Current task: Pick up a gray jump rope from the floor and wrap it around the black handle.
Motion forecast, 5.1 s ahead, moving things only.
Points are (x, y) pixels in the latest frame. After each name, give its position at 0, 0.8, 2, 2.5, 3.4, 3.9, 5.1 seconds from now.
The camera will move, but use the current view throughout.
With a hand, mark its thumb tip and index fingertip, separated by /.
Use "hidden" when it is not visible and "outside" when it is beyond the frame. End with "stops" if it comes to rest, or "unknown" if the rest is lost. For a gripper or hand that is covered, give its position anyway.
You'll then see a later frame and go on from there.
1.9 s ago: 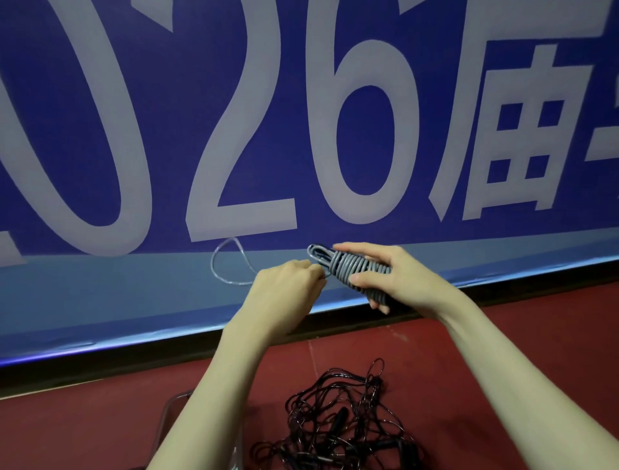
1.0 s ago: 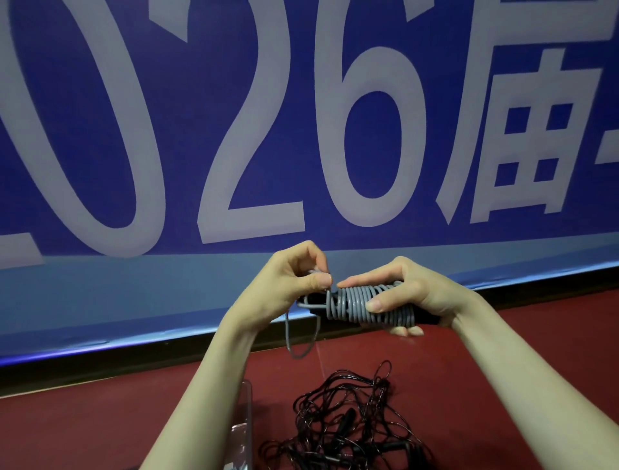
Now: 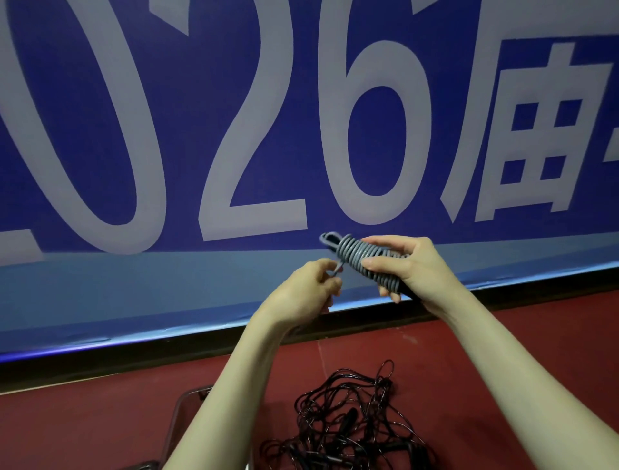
gray jump rope with black handles: (368, 261) (377, 292) (377, 260) (366, 264) (345, 269) (349, 271) (385, 290)
left hand: (336, 271)/(344, 274) (363, 294)/(349, 289) (336, 258)/(341, 249) (335, 251)/(343, 251) (330, 246)/(318, 261) (317, 248)/(325, 243) (331, 255)/(323, 245)
right hand: (362, 263)/(360, 241) (372, 302)/(366, 292) (378, 254)/(364, 259) (357, 284)/(345, 231) (334, 287)/(332, 237) (331, 285)/(331, 236) (374, 305)/(338, 280)

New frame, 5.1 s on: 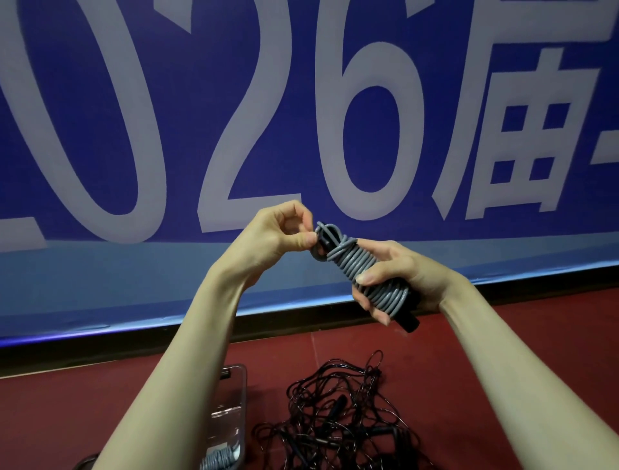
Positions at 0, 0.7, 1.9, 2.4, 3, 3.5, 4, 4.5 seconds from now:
gray jump rope with black handles: (366, 271) (370, 266) (381, 257) (385, 255) (380, 253) (375, 266) (372, 266) (348, 262)
left hand: (318, 239)/(310, 230) (323, 236)/(308, 220) (319, 225)/(320, 221) (323, 217)/(327, 217) (326, 230)/(320, 215) (325, 237)/(321, 234) (308, 217)/(310, 224) (279, 225)/(290, 231)
right hand: (354, 283)/(323, 262) (358, 287)/(324, 248) (374, 274)/(337, 250) (372, 275)/(341, 248) (366, 280)/(335, 233) (360, 284)/(332, 248) (365, 290)/(332, 244) (343, 285)/(349, 276)

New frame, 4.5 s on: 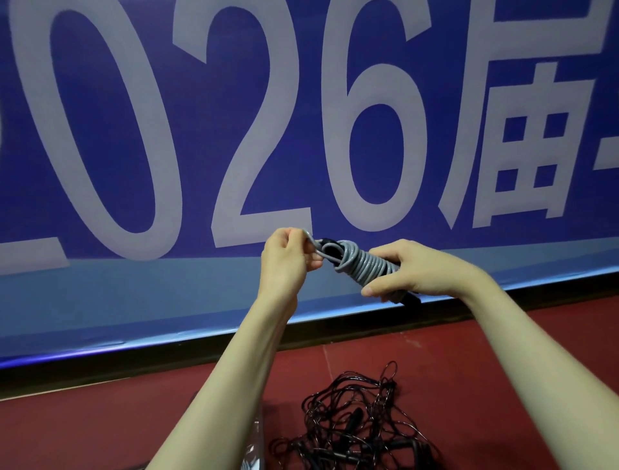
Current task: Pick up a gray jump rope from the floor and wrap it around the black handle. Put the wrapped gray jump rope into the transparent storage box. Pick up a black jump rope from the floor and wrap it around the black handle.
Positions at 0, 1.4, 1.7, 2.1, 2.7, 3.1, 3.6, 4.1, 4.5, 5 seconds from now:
gray jump rope with black handles: (368, 268) (229, 404) (225, 425) (242, 443) (240, 453) (232, 455) stops
black jump rope: hidden hidden hidden outside outside outside outside outside outside (315, 417)
left hand: (299, 237)/(309, 242) (214, 421)/(215, 411) (199, 431)/(202, 415) (230, 453)/(224, 434) outside/(222, 447) (223, 402)/(235, 390) (311, 427)/(317, 427) (316, 468)/(328, 457) (314, 467)/(325, 462) (319, 403)/(306, 405)
right hand: (361, 292)/(367, 283) (270, 401)/(263, 395) (260, 429)/(264, 416) (261, 433)/(261, 425) (260, 436)/(265, 425) (287, 417)/(280, 412) (369, 415)/(357, 420) outside outside (391, 468)/(390, 466)

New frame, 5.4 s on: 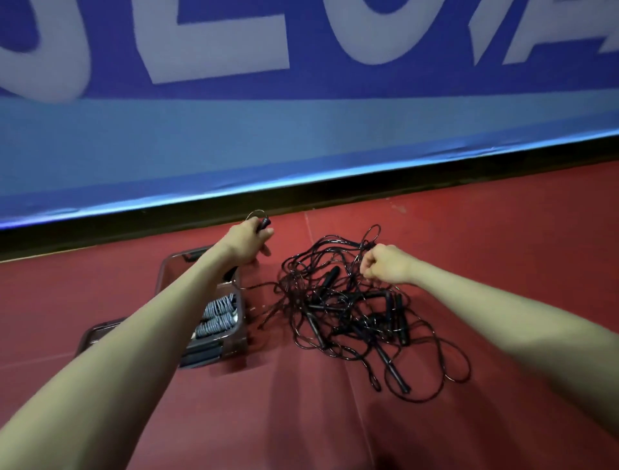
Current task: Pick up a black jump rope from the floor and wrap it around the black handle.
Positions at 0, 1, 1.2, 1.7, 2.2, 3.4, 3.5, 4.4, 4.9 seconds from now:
black jump rope: (271, 276) (326, 148) (313, 150) (290, 178) (314, 159) (301, 114) (309, 123) (357, 121) (324, 173)
left hand: (273, 227)/(267, 234) outside outside (118, 9)/(150, 13) (266, 128)/(278, 118) (227, 172)/(230, 174) (228, 195)/(228, 199) (294, 188)/(297, 196) (248, 210)/(244, 217)
right hand: (370, 273)/(364, 279) (311, 250)/(289, 220) (315, 232)/(303, 239) (339, 237)/(337, 248) (343, 164)/(338, 183) (360, 180)/(358, 181) (377, 155)/(374, 158) (446, 97)/(437, 93) (409, 130)/(401, 152)

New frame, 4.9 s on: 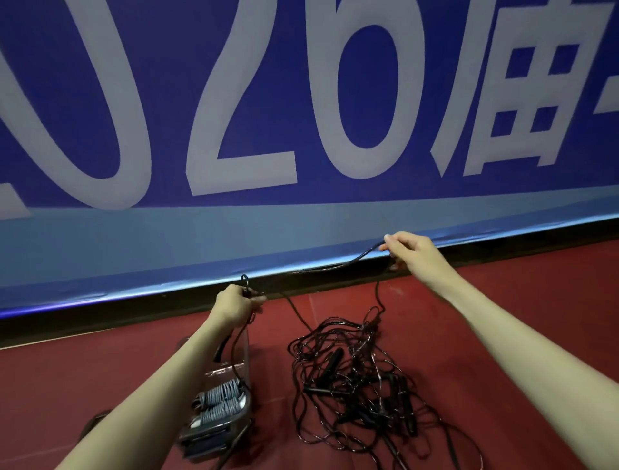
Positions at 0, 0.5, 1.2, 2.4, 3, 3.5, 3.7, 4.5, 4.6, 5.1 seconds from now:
black jump rope: (324, 268) (331, 234) (344, 249) (331, 262) (360, 280) (313, 258) (292, 266) (332, 265) (337, 259) (312, 265)
left hand: (263, 296)/(259, 302) (285, 274)/(274, 288) (312, 259)/(304, 242) (262, 250)/(267, 271) (375, 294)/(378, 301) (269, 187)/(285, 195) (249, 185)/(265, 188) (311, 304)/(305, 313) (306, 283)/(303, 293) (265, 233)/(277, 238)
right hand: (385, 237)/(381, 252) (386, 218)/(389, 241) (365, 225)/(370, 247) (366, 264)/(387, 282) (355, 208)/(365, 220) (323, 332)/(311, 301) (303, 354)/(302, 346) (373, 235)/(379, 235) (380, 233)/(387, 238) (393, 297)/(377, 291)

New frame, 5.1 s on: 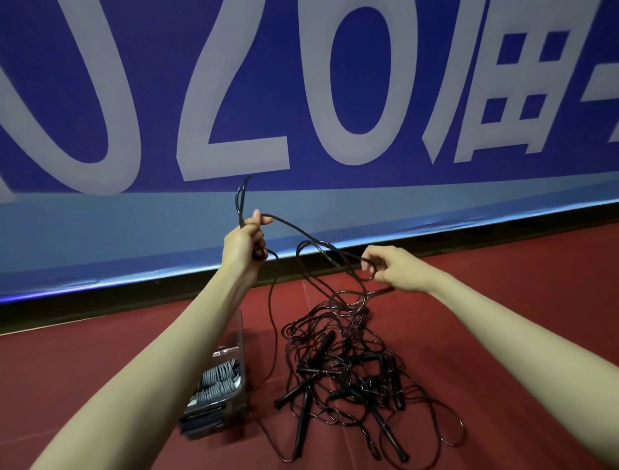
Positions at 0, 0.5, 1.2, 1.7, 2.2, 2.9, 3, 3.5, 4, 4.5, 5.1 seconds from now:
black jump rope: (305, 247) (259, 293) (309, 238) (326, 284) (343, 271) (325, 251) (316, 245) (284, 278) (327, 248) (336, 220) (300, 229)
left hand: (258, 215)/(270, 221) (221, 247)/(233, 254) (271, 188)/(283, 203) (285, 266)/(276, 283) (305, 286)/(304, 261) (298, 198)/(294, 204) (271, 191)/(272, 196) (206, 238)/(191, 240) (247, 249)/(252, 249) (320, 202)/(322, 220) (213, 222)/(220, 227)
right hand: (382, 278)/(368, 272) (349, 262)/(358, 294) (329, 259)/(331, 275) (357, 277)/(341, 263) (348, 224)/(344, 243) (344, 258)/(331, 244) (317, 264)/(308, 267) (363, 315)/(373, 325) (346, 224)/(349, 244) (329, 257)/(345, 257) (360, 231)/(373, 237)

